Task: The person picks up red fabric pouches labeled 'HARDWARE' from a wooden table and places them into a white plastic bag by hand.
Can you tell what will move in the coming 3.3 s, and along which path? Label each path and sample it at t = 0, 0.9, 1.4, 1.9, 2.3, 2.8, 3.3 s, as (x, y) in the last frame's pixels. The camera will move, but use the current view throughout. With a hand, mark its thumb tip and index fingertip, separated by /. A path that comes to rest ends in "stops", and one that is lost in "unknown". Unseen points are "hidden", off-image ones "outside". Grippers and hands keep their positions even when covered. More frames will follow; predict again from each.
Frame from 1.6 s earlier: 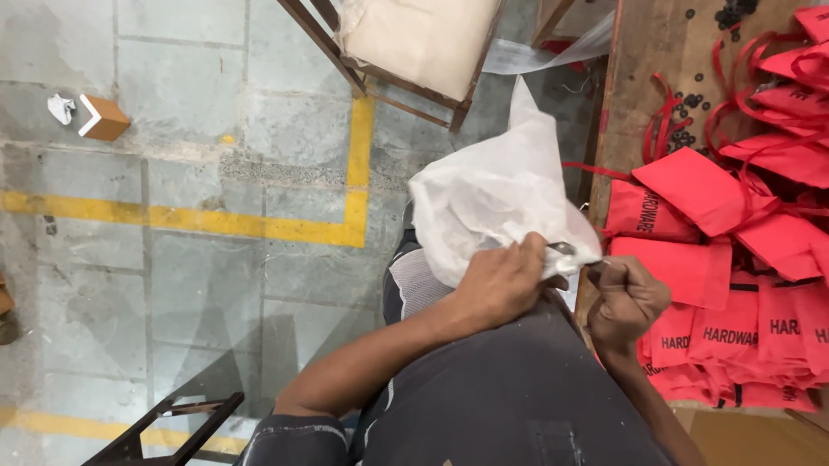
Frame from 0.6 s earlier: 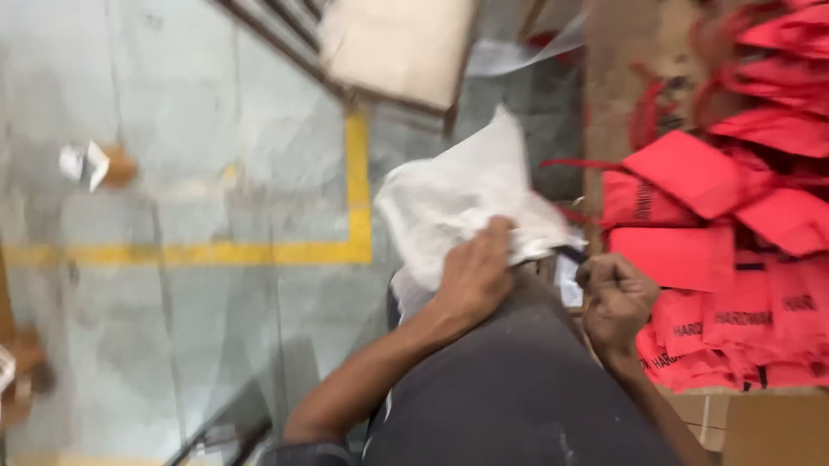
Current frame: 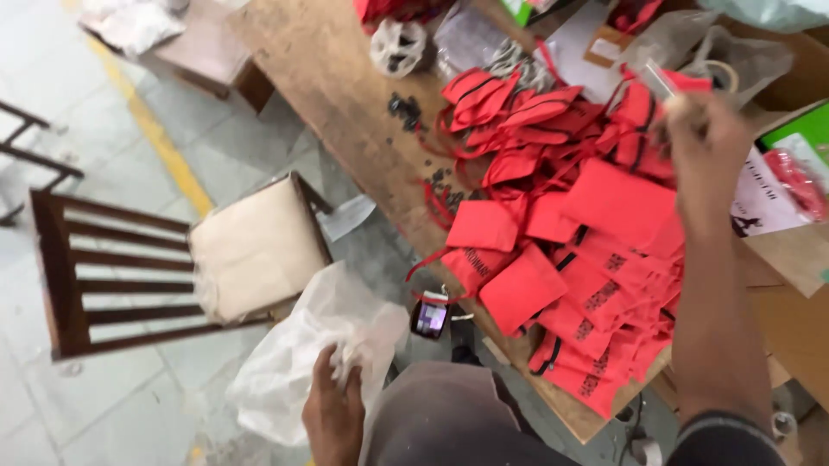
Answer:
white plastic bag: (317, 349) (327, 347) (337, 318) (336, 316) (310, 381) (285, 404) (283, 404)
small metal blade: (663, 85) (617, 29) hidden hidden hidden hidden hidden
left hand: (357, 370)/(329, 345) (349, 389)/(306, 378) (372, 365)/(332, 336) (383, 357)/(330, 304) (344, 442)/(294, 392) (350, 435)/(328, 410) (331, 449)/(313, 415)
right hand: (676, 110)/(670, 105) (621, 33)/(615, 20) (568, 65)/(572, 65) (432, 166)/(401, 164) (389, 380)/(365, 384) (368, 398)/(348, 395) (368, 373)/(343, 375)

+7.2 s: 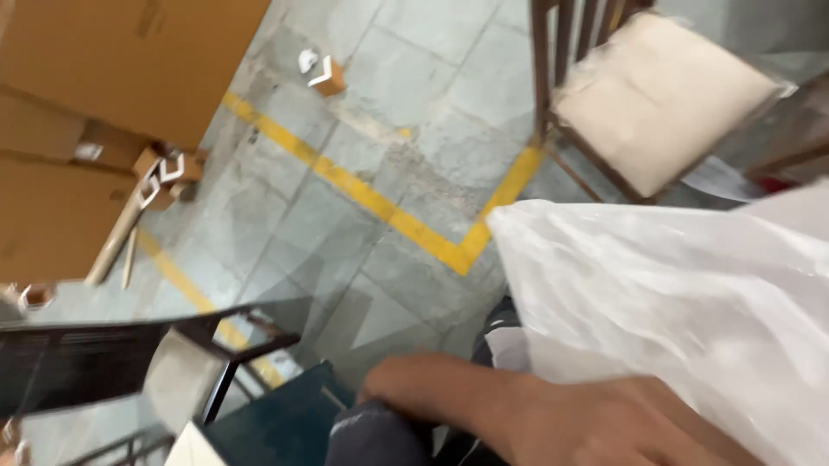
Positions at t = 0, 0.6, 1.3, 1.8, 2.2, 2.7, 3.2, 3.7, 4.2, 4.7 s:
white plastic bag: (661, 298) (716, 291) (634, 294) (614, 267) (616, 244) (659, 246) (662, 265) (655, 270) (648, 274) (640, 273)
left hand: (679, 426)/(705, 391) (557, 223)/(534, 216) (515, 348)/(533, 352) (494, 247)/(505, 243) (664, 350)/(682, 313) (707, 356)/(706, 340) (733, 372)/(737, 347) (713, 361)/(740, 345) (706, 378)/(755, 367) (728, 377)/(763, 357)
right hand: (759, 358)/(756, 317) outside (671, 310)/(663, 310) (667, 343)/(664, 323) (699, 351)/(690, 297) (730, 365)/(753, 336) (779, 358)/(769, 347) (757, 396)/(788, 347) (764, 386)/(767, 355) (768, 375)/(775, 359)

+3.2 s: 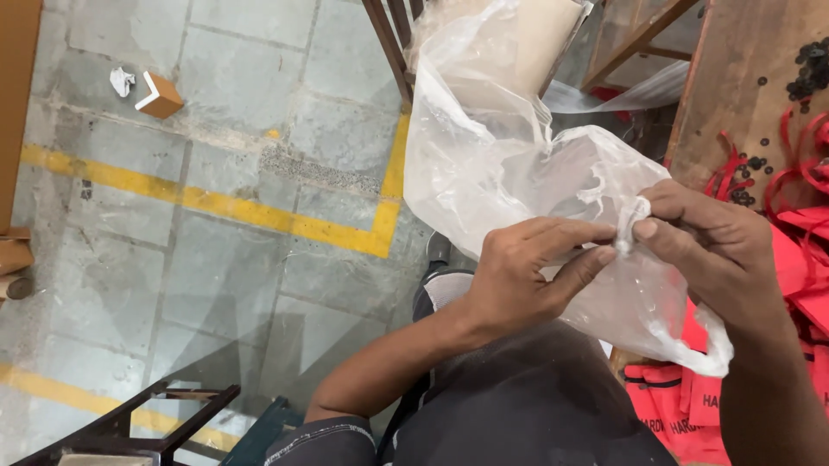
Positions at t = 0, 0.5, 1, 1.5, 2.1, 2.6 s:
white plastic bag: (531, 181) (527, 188) (524, 194) (516, 195) (520, 194) (525, 198)
left hand: (611, 258)/(607, 235) (596, 254)/(610, 231) (594, 272)/(626, 247) (611, 264)/(629, 236) (616, 270)/(625, 244) (608, 249)/(603, 224)
right hand: (644, 230)/(635, 223) (638, 270)/(647, 219) (643, 257)/(637, 230) (642, 247)/(642, 232) (633, 251)/(640, 244) (625, 272)/(660, 237)

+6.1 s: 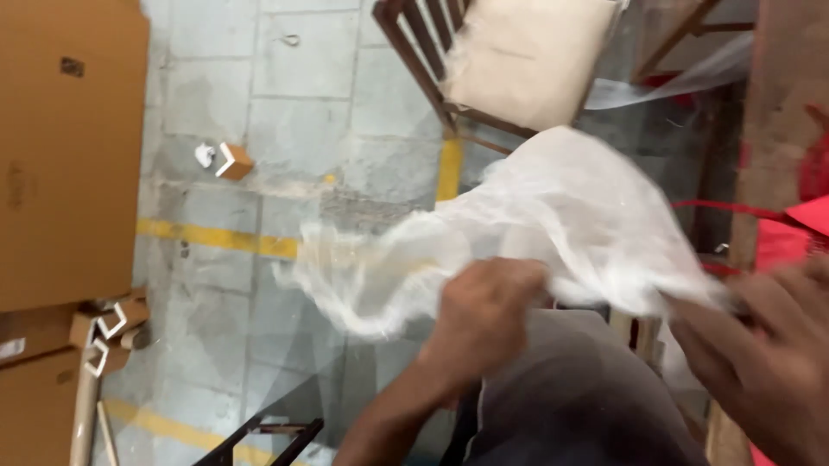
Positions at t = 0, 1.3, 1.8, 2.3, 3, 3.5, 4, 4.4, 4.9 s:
white plastic bag: (544, 227) (594, 229) (534, 222) (559, 272) (595, 243) (588, 237) (601, 218) (625, 217) (608, 223)
red HARDWARE pouch: hidden hidden hidden hidden outside outside outside (656, 194) (659, 184)
left hand: (527, 284)/(540, 282) (467, 319)/(485, 298) (453, 320)/(460, 318) (476, 320)/(472, 269) (512, 221)/(512, 194) (543, 184)/(521, 182) (557, 200)/(527, 206) (551, 191)/(552, 193) (540, 195)/(530, 224)

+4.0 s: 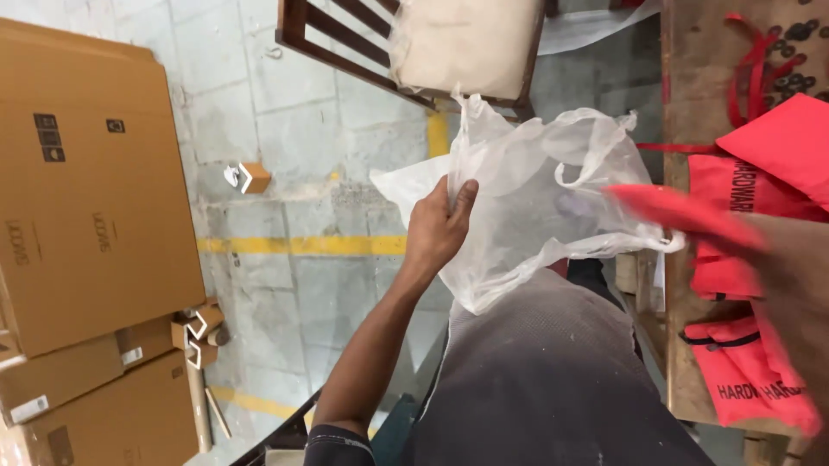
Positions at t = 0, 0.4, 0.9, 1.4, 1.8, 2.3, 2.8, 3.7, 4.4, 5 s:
white plastic bag: (531, 194) (554, 191) (559, 195) (537, 207) (552, 198) (542, 188) (563, 205) (579, 201) stops
red HARDWARE pouch: (680, 214) (520, 174) (556, 158) (555, 164) (554, 167) (534, 180) (530, 181) (541, 180) hidden hidden
red HARDWARE pouch: (784, 145) (784, 145) (784, 145) (784, 145) (784, 145) (784, 145) (784, 145) outside (771, 240) (625, 292)
left hand: (476, 185)/(464, 191) (471, 176)/(484, 176) (474, 180)/(479, 207) (494, 223)/(446, 203) (541, 249)/(508, 243) (499, 209)/(485, 203) (498, 186)/(495, 185) (521, 241)/(518, 178) (530, 252)/(528, 187) (527, 251)/(527, 188)
right hand: (740, 272)/(724, 245) (683, 194)/(683, 190) (664, 261)/(695, 222) (588, 298)/(581, 285) (560, 293)/(563, 278) (583, 305)/(582, 278) (568, 313)/(586, 269) outside outside (696, 332)/(682, 300)

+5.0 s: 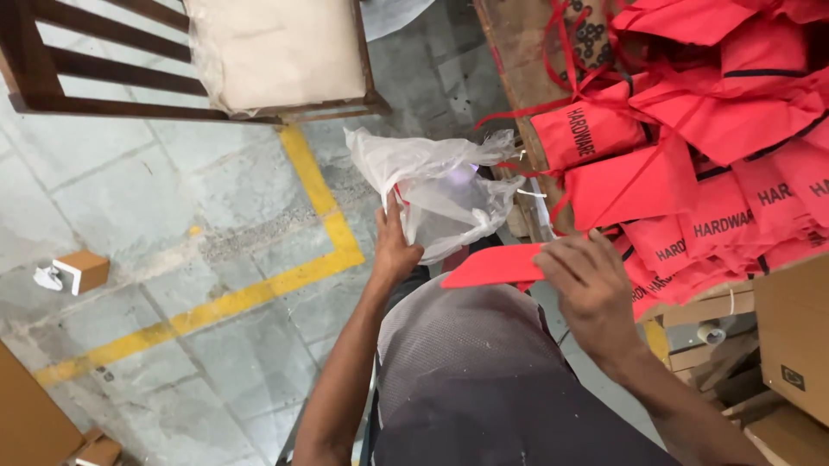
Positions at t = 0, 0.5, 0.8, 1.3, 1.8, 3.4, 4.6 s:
white plastic bag: (440, 188) (441, 189) (438, 168) (449, 166) (459, 170) (428, 143) (393, 166)
red HARDWARE pouch: (499, 265) (658, 119) (482, 220) (442, 201) (421, 176) hidden hidden
left hand: (413, 248)/(388, 189) (418, 247)/(392, 186) (461, 239)/(420, 172) (452, 246)/(398, 184) (447, 255)/(400, 186) (440, 216)/(378, 159) (405, 227)/(348, 142)
right hand: (564, 276)/(543, 255) (714, 171)/(722, 157) (523, 207)/(508, 197) (464, 200)/(460, 192) (428, 217)/(432, 214) unknown

